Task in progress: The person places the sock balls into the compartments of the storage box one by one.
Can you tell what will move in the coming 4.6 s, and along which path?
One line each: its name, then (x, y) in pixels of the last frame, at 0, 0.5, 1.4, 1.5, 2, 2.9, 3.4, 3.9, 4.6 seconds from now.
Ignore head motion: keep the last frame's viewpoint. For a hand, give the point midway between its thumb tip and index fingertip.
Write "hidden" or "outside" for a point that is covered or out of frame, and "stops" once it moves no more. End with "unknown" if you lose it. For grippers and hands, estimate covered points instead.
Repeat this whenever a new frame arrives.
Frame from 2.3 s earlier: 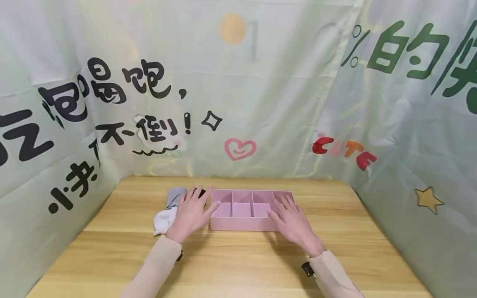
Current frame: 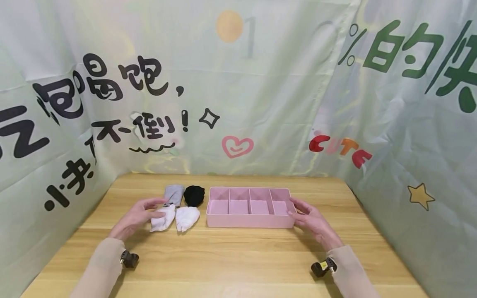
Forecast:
white sock ball: (163, 219) (163, 219) (164, 220) (164, 220) (163, 217) (173, 199) (183, 198) (193, 198) (210, 198)
left hand: (169, 209) (169, 214) (169, 218) (169, 217) (169, 213) (180, 194) (187, 191) (198, 191) (212, 190)

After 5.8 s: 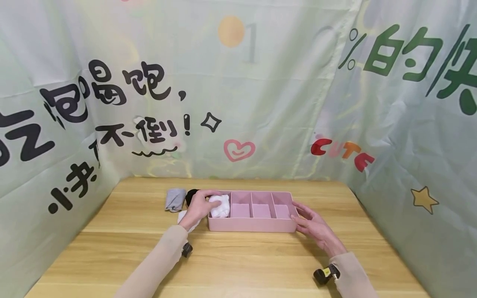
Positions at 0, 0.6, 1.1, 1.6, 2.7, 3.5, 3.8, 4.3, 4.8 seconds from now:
white sock ball: (186, 219) (186, 219) (186, 219) (186, 219) (189, 223) (190, 224) (190, 226) (190, 222) (190, 210)
left hand: (226, 199) (221, 194) (211, 196) (200, 204) (195, 220) (196, 223) (195, 224) (195, 220) (193, 207)

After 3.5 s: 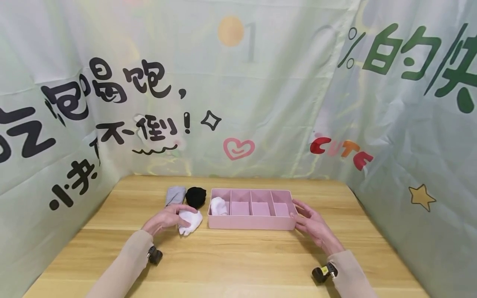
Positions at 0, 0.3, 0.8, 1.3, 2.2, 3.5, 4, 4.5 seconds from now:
white sock ball: (190, 221) (190, 223) (190, 219) (190, 207) (207, 197) (236, 199) (241, 206) (240, 206)
left hand: (196, 221) (195, 222) (195, 218) (193, 205) (212, 195) (242, 199) (246, 201) (240, 197)

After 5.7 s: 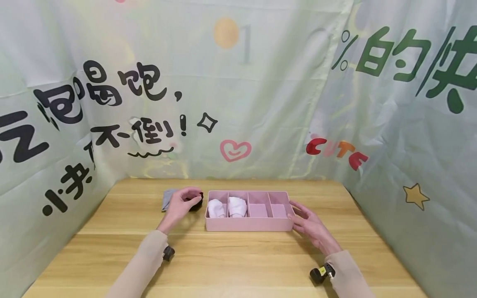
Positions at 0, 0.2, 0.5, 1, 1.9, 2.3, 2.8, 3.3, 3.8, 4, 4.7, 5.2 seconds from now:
gray sock ball: (168, 199) (168, 199) (168, 199) (168, 199) (168, 199) (172, 201) (172, 201) (171, 202) (170, 197) (172, 197) (186, 193) (195, 193)
left hand: (204, 195) (198, 195) (189, 193) (177, 192) (174, 194) (179, 196) (179, 198) (177, 198) (177, 193) (180, 192) (192, 189) (203, 189)

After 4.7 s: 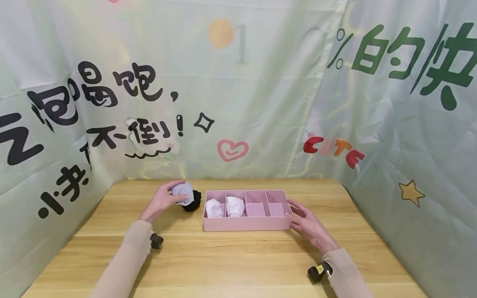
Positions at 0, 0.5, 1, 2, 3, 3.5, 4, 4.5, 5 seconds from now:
gray sock ball: (183, 194) (193, 193) (208, 195) (233, 199) (255, 202) (256, 202) stops
left hand: (190, 190) (201, 189) (216, 191) (241, 193) (262, 196) (263, 196) (259, 196) (249, 194) (236, 194)

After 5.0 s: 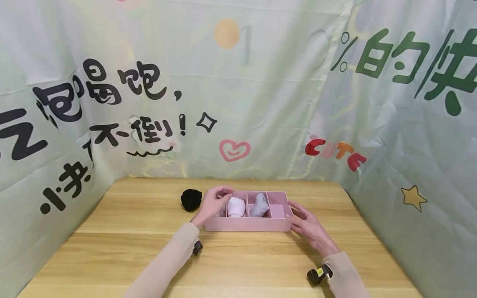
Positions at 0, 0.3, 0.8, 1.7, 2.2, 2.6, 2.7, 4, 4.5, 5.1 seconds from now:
black sock ball: (192, 199) (192, 199) (192, 199) (192, 199) (192, 199) (192, 200) (192, 200) (193, 201) (194, 193) (202, 189)
left hand: (237, 194) (230, 193) (214, 190) (193, 191) (197, 192) (199, 194) (199, 194) (201, 195) (200, 186) (208, 181)

